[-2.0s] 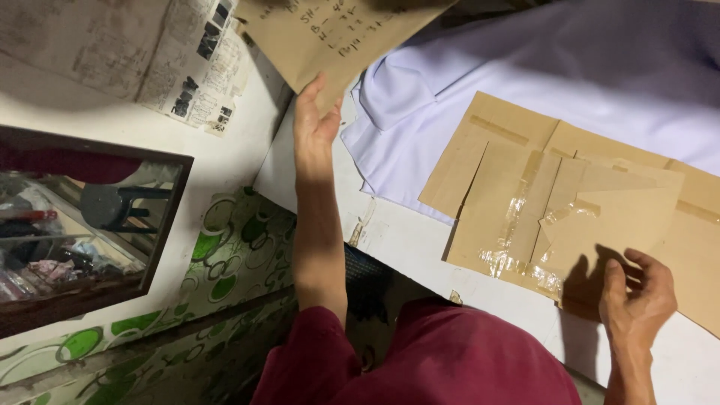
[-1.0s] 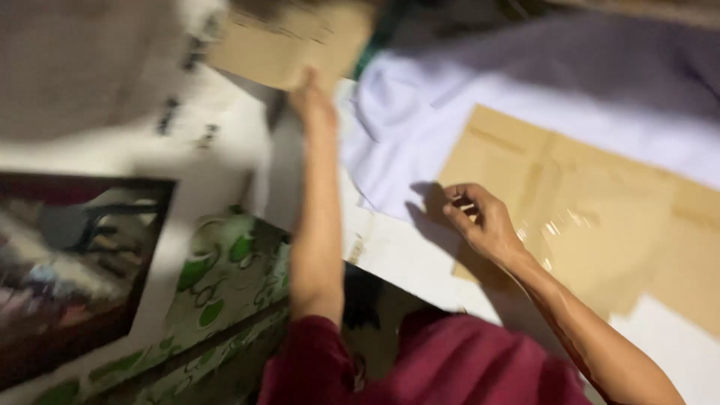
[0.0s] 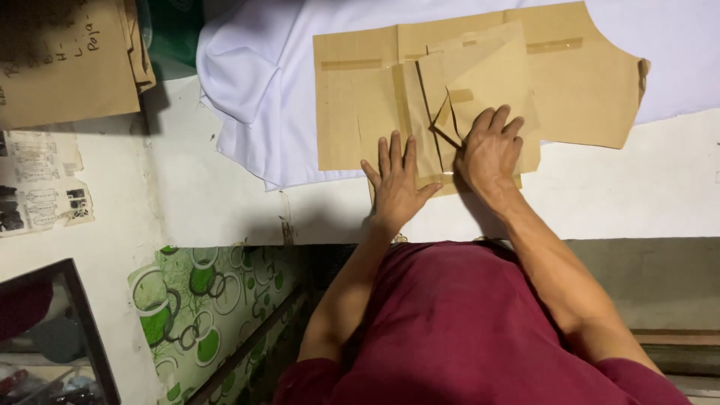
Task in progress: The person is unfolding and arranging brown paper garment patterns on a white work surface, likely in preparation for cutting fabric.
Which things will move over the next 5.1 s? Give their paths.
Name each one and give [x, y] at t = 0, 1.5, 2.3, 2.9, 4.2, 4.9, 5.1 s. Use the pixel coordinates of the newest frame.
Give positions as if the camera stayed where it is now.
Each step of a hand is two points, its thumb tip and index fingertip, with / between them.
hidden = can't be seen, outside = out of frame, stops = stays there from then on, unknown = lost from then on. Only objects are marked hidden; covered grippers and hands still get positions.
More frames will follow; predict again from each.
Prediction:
curved brown paper sleeve pattern: [492, 99] [639, 48] stops
long brown paper pattern with taped edges: [399, 118] [475, 121] [479, 122] [697, 17] [472, 106] [457, 107] [451, 108]
left hand: [439, 186]/[412, 139] [381, 146]/[390, 132] [394, 115]/[386, 127] [391, 102]/[393, 96] [450, 160]/[439, 122] [406, 153]/[391, 123] [387, 152]/[369, 123]
right hand: [462, 152]/[492, 114] [509, 135]/[518, 119] [495, 95]/[525, 101] outside [584, 113]/[600, 126] [442, 159]/[451, 121] [417, 155]/[430, 113]

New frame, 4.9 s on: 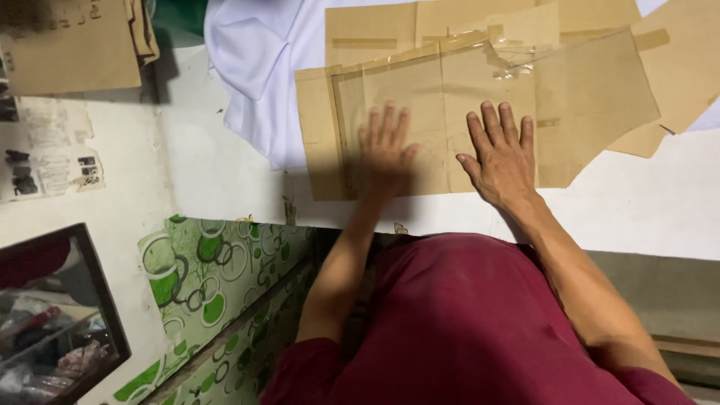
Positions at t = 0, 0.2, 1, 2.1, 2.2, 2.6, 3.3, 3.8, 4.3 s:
long brown paper pattern with taped edges: [472, 118] [470, 117] [468, 120] [320, 173] [319, 174] [317, 172] [319, 170] [323, 165] [396, 138]
folded rectangular brown paper pattern: [523, 25] [523, 25] [523, 25] [523, 25] [501, 116] [553, 54] [455, 1] hidden hidden
left hand: [420, 146]/[408, 113] [400, 143]/[384, 112] [343, 149]/[288, 136] [227, 215]/[214, 208] [227, 216]/[216, 209] [228, 218]/[219, 212] [231, 213]/[221, 207] [230, 205]/[222, 202] [253, 166]/[246, 155]
right hand: [457, 157]/[472, 118] [431, 150]/[449, 106] [670, 78]/outside [544, 90]/[594, 62] [521, 118]/[575, 76] [600, 25]/[617, 19] [474, 117]/[498, 121] [457, 119]/[452, 140] [579, 109]/[581, 111]

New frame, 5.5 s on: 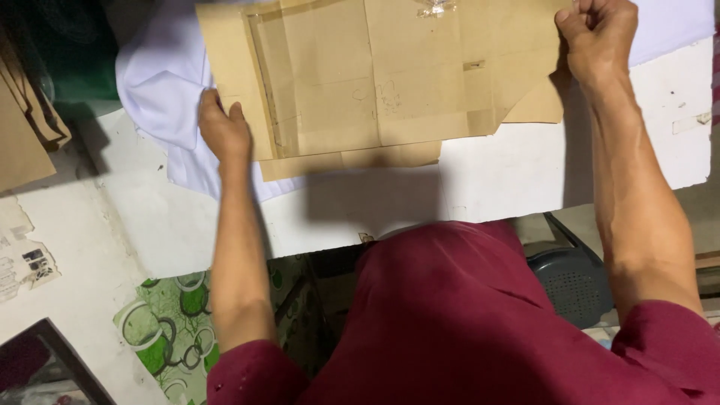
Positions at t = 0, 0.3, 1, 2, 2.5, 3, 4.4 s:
long brown paper pattern with taped edges: [388, 73] [389, 73] [400, 74] [419, 73] [415, 205] [389, 90] [414, 77]
left hand: [237, 103]/[229, 99] [403, 139]/[391, 107] [402, 148]/[396, 128] [341, 133]/[353, 121] [251, 197]/[261, 191] [282, 34]/[278, 31] [308, 27]/[306, 33]
right hand: [562, 15]/[578, 29] [552, 32]/[562, 19] [473, 134]/[478, 129] [469, 123]/[467, 121] [592, 154]/[589, 172] [504, 17]/[531, 12] [551, 59]/[553, 60]

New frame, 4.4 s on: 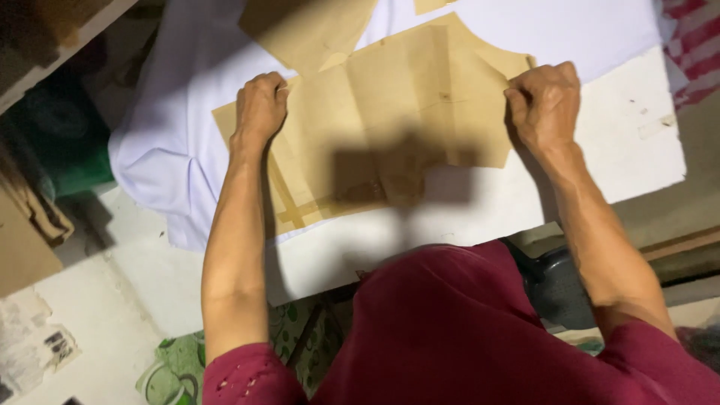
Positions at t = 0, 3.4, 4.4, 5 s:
long brown paper pattern with taped edges: [382, 129] [445, 28] stops
left hand: [281, 91]/[280, 96] [348, 159]/[316, 138] [354, 169]/[324, 145] [354, 144]/[319, 132]
right hand: [511, 92]/[513, 92] [629, 79]/[626, 12] [533, 71]/[543, 33] [512, 63]/[532, 70]

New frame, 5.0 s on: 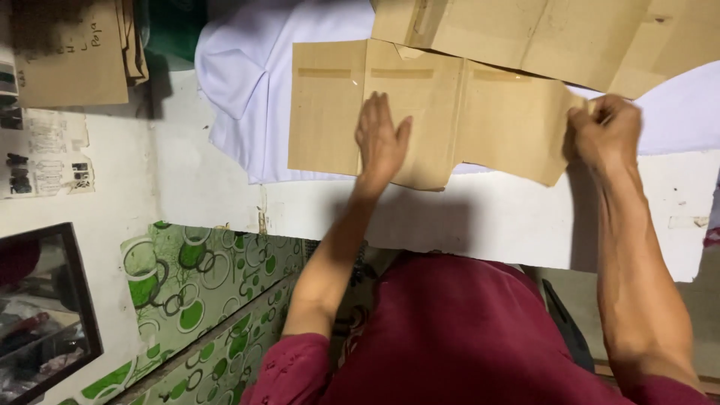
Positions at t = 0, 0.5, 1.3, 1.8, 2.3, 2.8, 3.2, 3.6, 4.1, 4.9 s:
three-panel brown paper bodice pattern: [428, 115] [412, 127] [400, 131] [378, 111] [341, 152] [342, 153] [343, 155] [342, 157] [349, 153] [350, 153]
left hand: [407, 119]/[383, 95] [462, 135]/[421, 111] [425, 134]/[426, 125] [270, 153]/[269, 149] [248, 176]/[248, 172] [260, 181]/[252, 175] [263, 184]/[260, 179] [260, 186]/[257, 181] [270, 192]/[275, 189] [299, 178]/[292, 167]
right hand: [577, 111]/[591, 122] [554, 144]/[551, 136] [517, 170]/[516, 169] [460, 150]/[463, 134] [338, 211]/[333, 197] [329, 180]/[324, 161] [328, 162]/[336, 156] [321, 163]/[327, 161] [292, 177]/[297, 168] [301, 195]/[288, 179]

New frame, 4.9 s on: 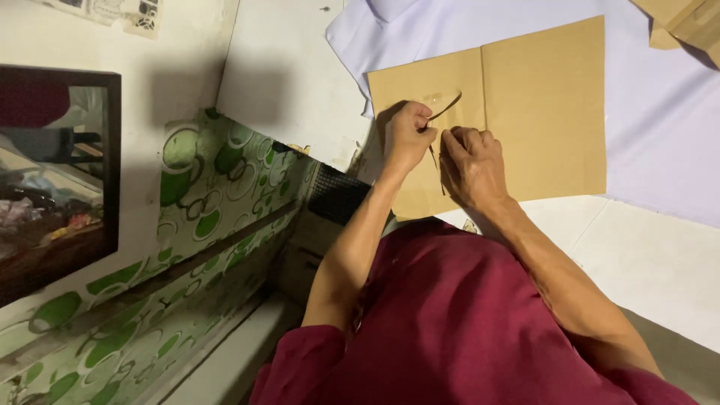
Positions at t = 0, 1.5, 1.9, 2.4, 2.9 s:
left hand: [434, 133]/[429, 114] [427, 124]/[421, 118] [426, 120]/[418, 119] [454, 145]/[451, 121] [450, 148]/[460, 122]
right hand: [444, 159]/[441, 135] [433, 163]/[442, 124] [431, 174]/[448, 120] [553, 118]/[602, 100] [553, 117]/[596, 115]

